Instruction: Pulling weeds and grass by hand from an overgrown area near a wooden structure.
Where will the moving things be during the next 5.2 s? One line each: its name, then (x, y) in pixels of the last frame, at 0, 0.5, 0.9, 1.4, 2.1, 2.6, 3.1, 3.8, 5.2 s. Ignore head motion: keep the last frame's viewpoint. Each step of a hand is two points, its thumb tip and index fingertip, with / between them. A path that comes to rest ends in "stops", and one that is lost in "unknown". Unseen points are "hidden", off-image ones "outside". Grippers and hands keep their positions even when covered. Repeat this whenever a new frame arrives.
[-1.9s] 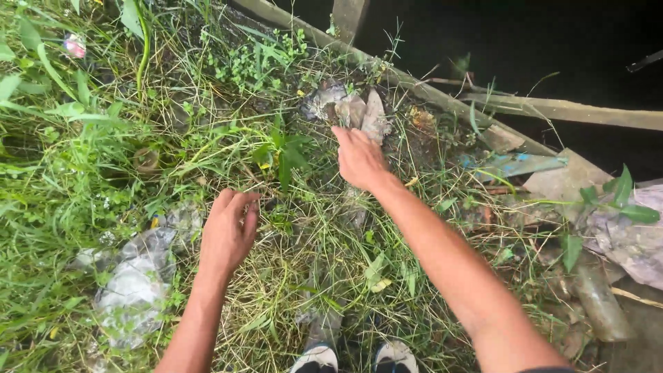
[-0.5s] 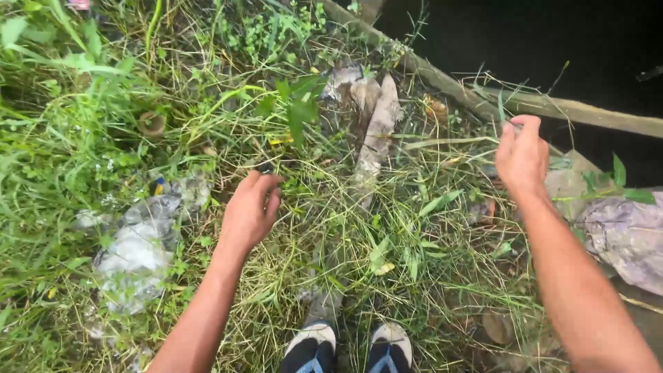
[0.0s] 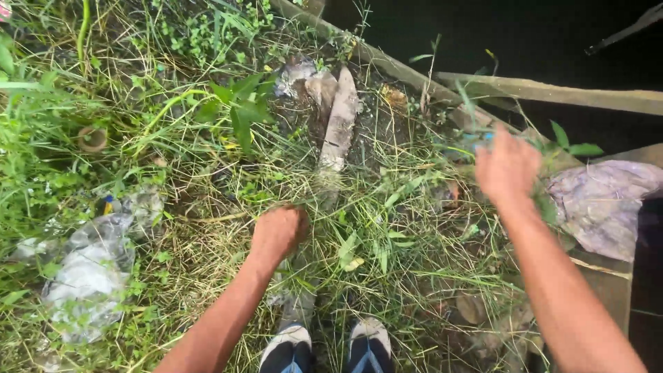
green vine sprig with pointed leaves: (549, 157) (521, 158) stops
thin grass runners: (264, 214) (282, 196) (446, 164) hidden hidden hidden hidden hidden hidden
left hand: (291, 217)/(287, 227) (255, 205)/(260, 203) (248, 195)/(252, 193) (250, 205)/(254, 200) (243, 210)/(246, 202) (264, 206)/(262, 208) (249, 171)/(256, 178) (238, 216)/(237, 204) (210, 231)/(212, 227)
right hand: (475, 146)/(495, 128) (324, 192)/(318, 174) (489, 145)/(502, 137) (289, 189)/(283, 161) (354, 158)/(352, 140) (370, 150)/(366, 130) (258, 167)/(251, 148) (289, 204)/(267, 181) (261, 199)/(250, 181)

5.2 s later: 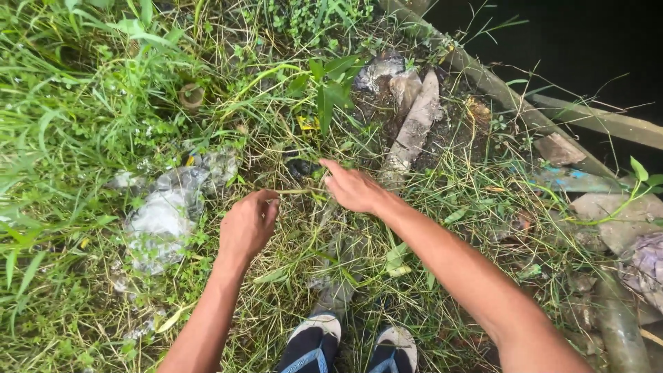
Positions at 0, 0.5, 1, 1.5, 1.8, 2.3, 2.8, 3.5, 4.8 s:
tuft of green and dry grass: (306, 193) (443, 186) hidden hidden hidden hidden hidden hidden hidden
left hand: (277, 204)/(278, 200) (307, 200)/(310, 194) (301, 193)/(304, 187) (291, 215)/(294, 212) (307, 216)/(302, 211) (300, 225)/(306, 222) (301, 192)/(302, 187) (267, 123)/(258, 123) (241, 108)/(229, 106)
right hand: (330, 185)/(322, 166) (483, 155)/(486, 148) (350, 164)/(337, 154) (339, 155)/(333, 137) (414, 173)/(414, 148) (355, 198)/(350, 194) (486, 174)/(499, 150) (381, 172)/(374, 166) (405, 159)/(398, 144)

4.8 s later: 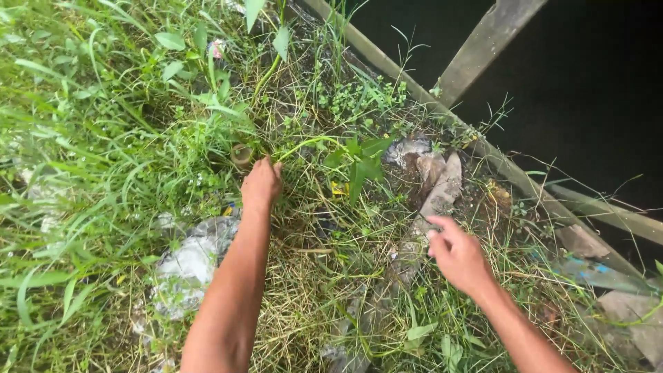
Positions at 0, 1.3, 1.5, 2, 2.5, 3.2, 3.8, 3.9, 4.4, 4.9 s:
leafy vine with curved yellow-green stem: (334, 141) (438, 227) (497, 220) (537, 270) stops
tangled clump of grass and weeds: hidden hidden hidden hidden hidden (286, 182) (301, 192) (293, 200) (399, 260) (430, 248)
left hand: (281, 167)/(269, 164) (439, 243)/(425, 226) (359, 219)/(354, 179) (346, 175)/(337, 159) (351, 191)/(348, 198) (300, 230)/(312, 212) (333, 216)/(322, 225) (337, 227)/(328, 235) (432, 270)/(427, 280) (397, 219)/(384, 201)
right hand: (432, 237)/(425, 221) (465, 231)/(451, 212) (532, 231)/(534, 206) (474, 246)/(473, 227) (472, 247)/(469, 230) (457, 241)/(452, 226) (443, 248)/(435, 231) (448, 243)/(441, 228) (428, 237)/(406, 232) (453, 234)/(442, 236)

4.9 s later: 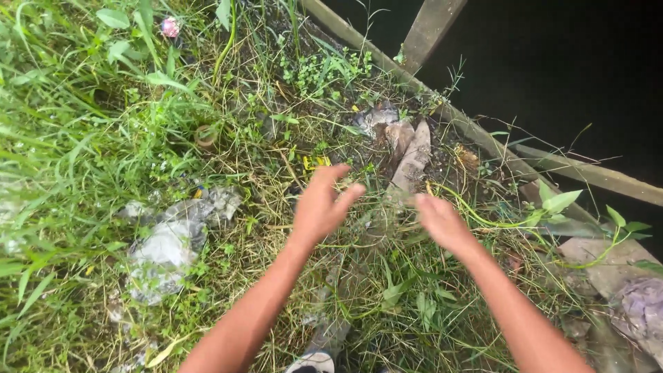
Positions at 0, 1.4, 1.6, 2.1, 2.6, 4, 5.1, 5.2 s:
grass stalks with dry stems: hidden hidden (240, 172) (298, 200) (341, 231) (431, 215) hidden hidden
left hand: (363, 185)/(351, 170) (280, 202)/(281, 192) (258, 203)/(265, 184) (360, 225)/(356, 235) (351, 221)/(345, 234) (389, 219)/(391, 219) (389, 221)/(394, 218) (381, 214)/(382, 198)
right hand: (418, 195)/(411, 200) (407, 217)/(402, 191) (405, 208)/(407, 183) (412, 202)/(404, 184) (342, 228)/(325, 233) (555, 219)/(498, 204) (414, 213)/(405, 201) (413, 211)/(409, 195)

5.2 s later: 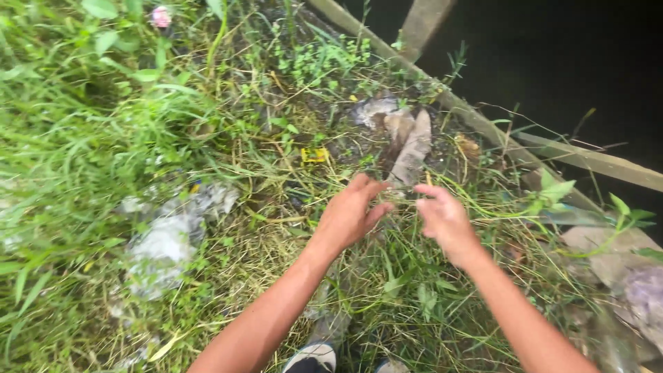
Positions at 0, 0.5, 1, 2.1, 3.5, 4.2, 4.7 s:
handful of green grass blades: hidden hidden (159, 194) (184, 185) hidden hidden hidden
left hand: (388, 208)/(389, 191) (296, 218)/(294, 211) (193, 239)/(194, 233) (204, 209)/(233, 235) (320, 229)/(325, 227) (359, 201)/(363, 184) (264, 237)/(261, 212)
right hand: (421, 204)/(416, 187) (494, 186)/(511, 165) (323, 209)/(317, 191) (225, 238)/(219, 235) (373, 234)/(360, 207) (474, 197)/(462, 189) (353, 195)/(346, 183)

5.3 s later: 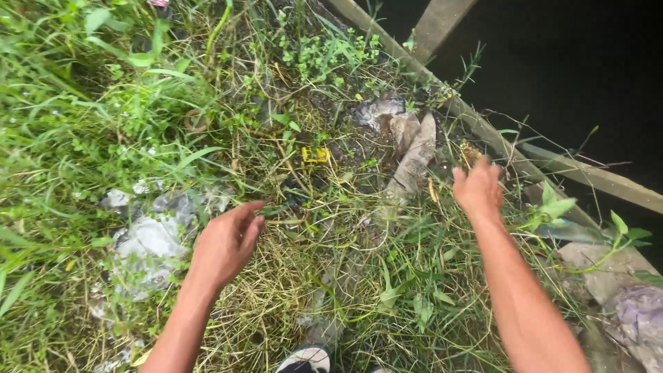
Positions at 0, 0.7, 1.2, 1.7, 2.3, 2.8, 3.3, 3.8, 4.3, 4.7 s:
left hand: (263, 221)/(267, 208) (251, 228)/(256, 209) (287, 207)/(291, 190) (299, 179)/(303, 166) (235, 214)/(249, 200) (185, 162)/(179, 167) (335, 193)/(343, 210) (196, 187)/(195, 201) (365, 229)/(363, 242) (199, 223)/(194, 200)
right hand: (459, 171)/(479, 159) (366, 143)/(352, 141) (398, 91)/(417, 72) (338, 177)/(332, 178) (295, 124)/(290, 118) (327, 168)/(322, 147) (327, 178)/(308, 168) (346, 200)/(340, 201) (382, 190)/(379, 182) (388, 195)/(385, 180)

